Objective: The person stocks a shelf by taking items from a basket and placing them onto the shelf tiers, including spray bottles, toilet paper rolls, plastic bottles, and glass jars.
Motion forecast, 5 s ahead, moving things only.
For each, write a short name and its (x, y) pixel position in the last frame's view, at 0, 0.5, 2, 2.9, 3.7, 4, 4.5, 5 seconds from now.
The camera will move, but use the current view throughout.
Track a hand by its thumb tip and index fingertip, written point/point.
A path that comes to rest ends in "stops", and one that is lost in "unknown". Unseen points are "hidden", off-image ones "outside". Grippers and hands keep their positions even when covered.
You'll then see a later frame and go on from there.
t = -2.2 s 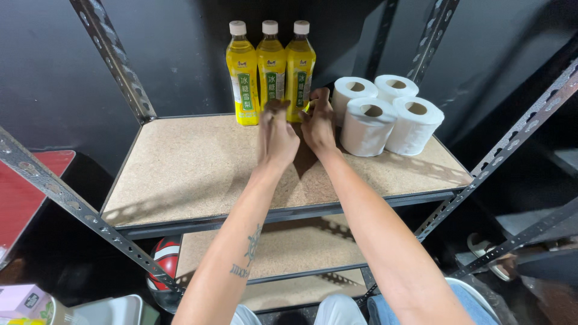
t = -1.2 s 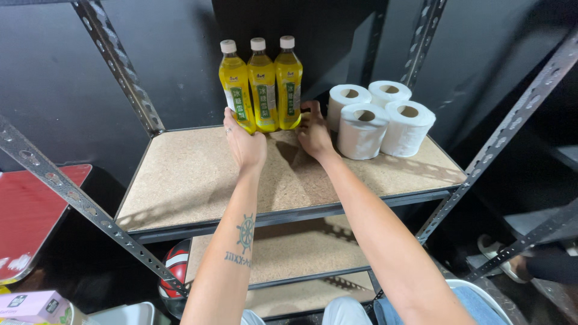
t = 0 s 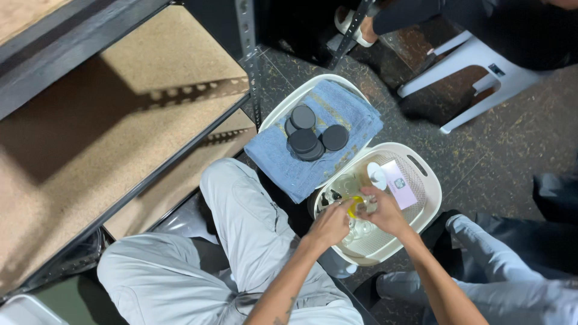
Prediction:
right hand: (358, 214)/(361, 191) (349, 217)/(361, 196) outside outside outside outside outside outside

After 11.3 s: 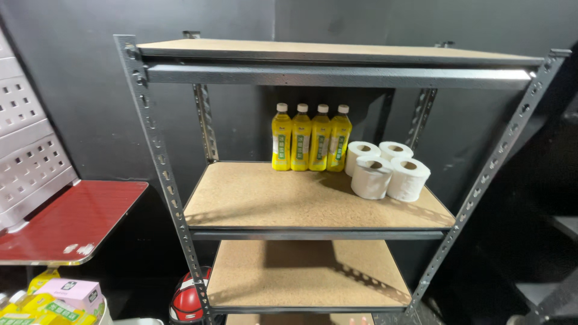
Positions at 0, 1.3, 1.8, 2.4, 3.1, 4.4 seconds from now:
round clear glass jar: hidden hidden hidden hidden outside (306, 184)

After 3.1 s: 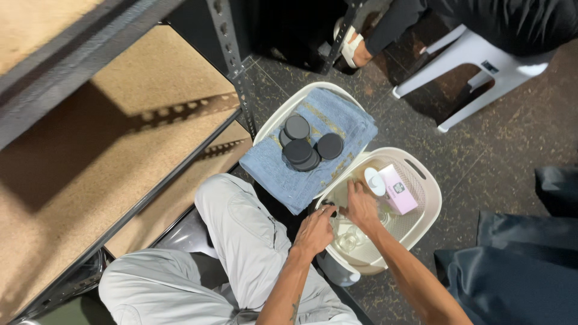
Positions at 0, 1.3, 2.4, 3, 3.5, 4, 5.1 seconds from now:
round clear glass jar: (344, 194) outside outside hidden hidden hidden outside
round clear glass jar: hidden hidden hidden hidden hidden (362, 220) outside

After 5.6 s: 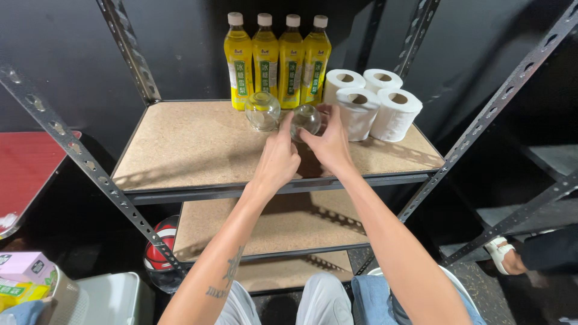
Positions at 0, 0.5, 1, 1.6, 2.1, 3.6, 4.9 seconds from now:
round clear glass jar: (305, 121) (303, 109) (299, 107) hidden hidden (300, 101) (300, 101)
round clear glass jar: hidden hidden hidden hidden outside (292, 161) (264, 125)
left hand: (291, 148)/(291, 113) (295, 141)/(293, 102) (293, 144)/(294, 111) (374, 313)/(385, 314) outside (302, 180)/(280, 141) (269, 143)/(249, 115)
right hand: (297, 129)/(318, 107) (301, 119)/(315, 103) (306, 134)/(316, 109) outside/(378, 324) outside (294, 179)/(312, 142) (267, 132)/(275, 106)

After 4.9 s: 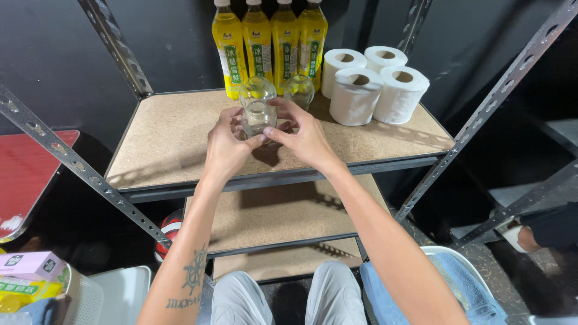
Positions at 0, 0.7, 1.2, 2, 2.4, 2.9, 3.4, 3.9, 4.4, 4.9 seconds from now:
round clear glass jar: hidden hidden outside outside (410, 287) (309, 126) (299, 116) (297, 115) stops
left hand: (264, 140)/(241, 111) (380, 314)/(392, 310) outside outside (395, 300)/(397, 282) (303, 156)/(299, 119) (259, 132)/(255, 100) (265, 130)/(260, 98) (237, 92)/(247, 83) (245, 93)/(246, 82)
right hand: (260, 129)/(267, 99) (411, 321)/(406, 311) outside outside (397, 308)/(419, 280) (306, 135)/(324, 113) (292, 122)/(308, 103) (292, 122)/(308, 103) (302, 93)/(285, 84) (301, 90)/(284, 79)

